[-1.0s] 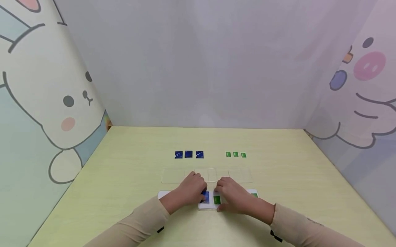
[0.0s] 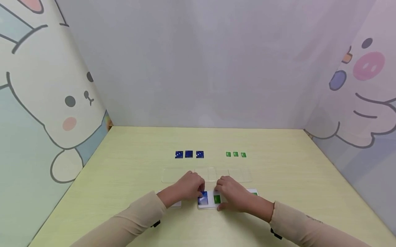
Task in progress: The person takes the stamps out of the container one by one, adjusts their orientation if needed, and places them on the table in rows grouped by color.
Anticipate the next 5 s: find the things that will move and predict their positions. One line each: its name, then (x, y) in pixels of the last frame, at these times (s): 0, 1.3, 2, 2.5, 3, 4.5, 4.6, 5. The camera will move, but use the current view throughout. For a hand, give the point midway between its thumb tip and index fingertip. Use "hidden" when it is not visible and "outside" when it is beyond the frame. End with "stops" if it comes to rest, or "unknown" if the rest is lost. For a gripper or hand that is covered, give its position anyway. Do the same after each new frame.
blue square stamp: (203, 198) (199, 194) (192, 190) (184, 186) (179, 186) (173, 177) (172, 176) (172, 173)
left hand: (202, 197) (199, 192) (190, 188) (182, 184) (177, 184) (171, 175) (171, 174) (171, 171)

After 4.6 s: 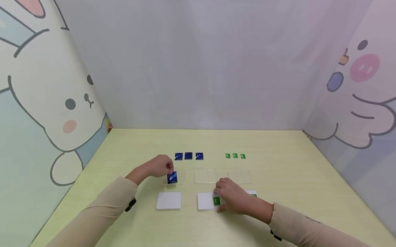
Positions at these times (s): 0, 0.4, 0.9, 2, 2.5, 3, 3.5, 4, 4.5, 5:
blue square stamp: (172, 178) (172, 174) (170, 170) (166, 163) (167, 161) (168, 160) (167, 158) stops
left hand: (170, 175) (170, 172) (168, 167) (164, 160) (164, 158) (164, 157) (165, 155) stops

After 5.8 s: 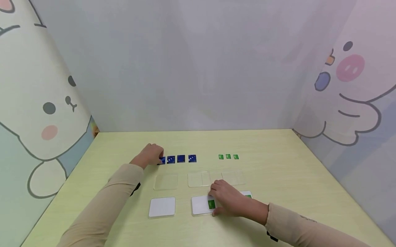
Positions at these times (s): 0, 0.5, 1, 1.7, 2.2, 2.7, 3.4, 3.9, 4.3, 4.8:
left hand: (160, 163) (159, 162) (161, 163) (172, 168) (182, 175) (189, 181) (196, 187) (198, 190) (198, 192) (200, 195)

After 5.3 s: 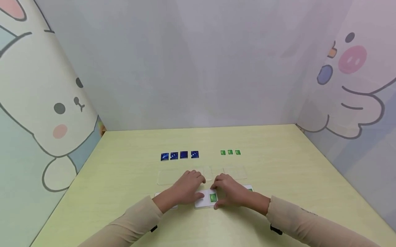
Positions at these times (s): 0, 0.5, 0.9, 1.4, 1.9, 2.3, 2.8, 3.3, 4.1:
small green stamp: (213, 198) (213, 198) (213, 198) (213, 198) (213, 197) (210, 195) (208, 194) (206, 194) (205, 188)
left hand: (205, 192) (208, 196) (208, 199) (210, 199) (211, 198) (210, 198) (208, 197) (205, 195) (203, 189)

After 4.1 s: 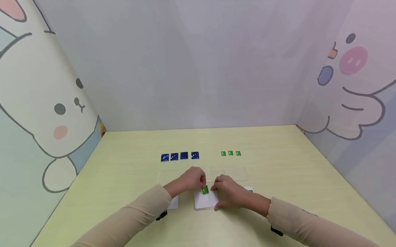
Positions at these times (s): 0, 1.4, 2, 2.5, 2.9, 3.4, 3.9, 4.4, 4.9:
small green stamp: (205, 189) (206, 170) (207, 169) (208, 165) (209, 163) (209, 161) (210, 158) (214, 155) (215, 154)
left hand: (204, 190) (205, 170) (206, 167) (207, 164) (208, 162) (209, 160) (210, 157) (215, 153) (215, 152)

